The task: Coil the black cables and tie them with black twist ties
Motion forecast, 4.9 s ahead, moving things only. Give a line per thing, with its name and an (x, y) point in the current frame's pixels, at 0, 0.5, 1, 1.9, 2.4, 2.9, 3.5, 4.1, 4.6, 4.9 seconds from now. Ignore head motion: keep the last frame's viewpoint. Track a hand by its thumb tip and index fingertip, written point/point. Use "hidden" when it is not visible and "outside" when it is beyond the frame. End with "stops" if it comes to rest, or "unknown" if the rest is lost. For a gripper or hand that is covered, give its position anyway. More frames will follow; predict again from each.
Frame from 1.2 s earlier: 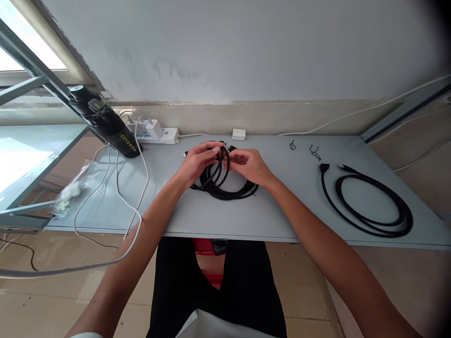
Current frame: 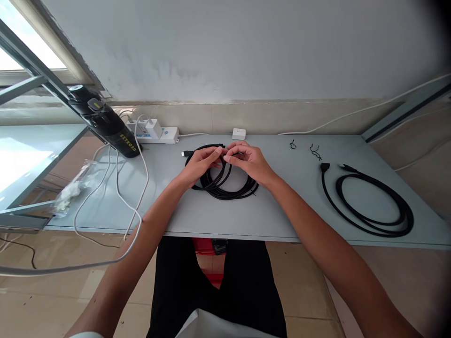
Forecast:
coiled black cable: (211, 168) (211, 169) (207, 168) (206, 152) (220, 156) (216, 159) (224, 165) (227, 164) stops
black twist tie: (224, 153) (229, 149) (290, 127) (306, 159) stops
left hand: (224, 148)/(230, 154) (228, 156)/(235, 156) (226, 156)/(227, 150) (234, 167)/(240, 163) (206, 140)/(208, 141) (200, 144)/(197, 150) (197, 133)/(224, 148) (223, 151)/(227, 157) (221, 147)/(225, 143) (212, 142)/(220, 146)
right hand: (224, 158)/(227, 159) (230, 151)/(233, 154) (280, 125)/(283, 128) (238, 140)/(226, 158) (232, 148)/(231, 148) (233, 149)/(231, 148) (237, 143)/(237, 152) (228, 155)/(236, 133) (232, 151)/(248, 156) (229, 165)/(248, 160)

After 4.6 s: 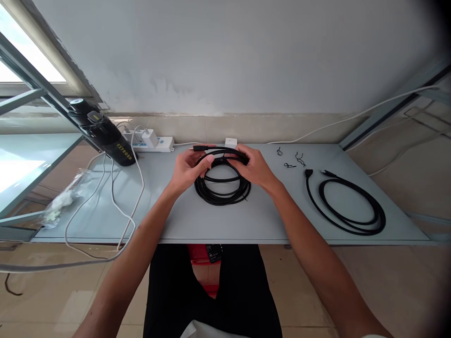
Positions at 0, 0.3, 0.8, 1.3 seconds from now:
coiled black cable: (221, 171) (220, 173) (222, 178) (296, 194)
left hand: (213, 156)/(217, 152) (205, 152)/(212, 155) (211, 166)/(213, 155) (289, 171)/(274, 178)
right hand: (224, 159)/(238, 164) (221, 172)/(239, 168) (232, 161)/(248, 173) (312, 172)/(318, 190)

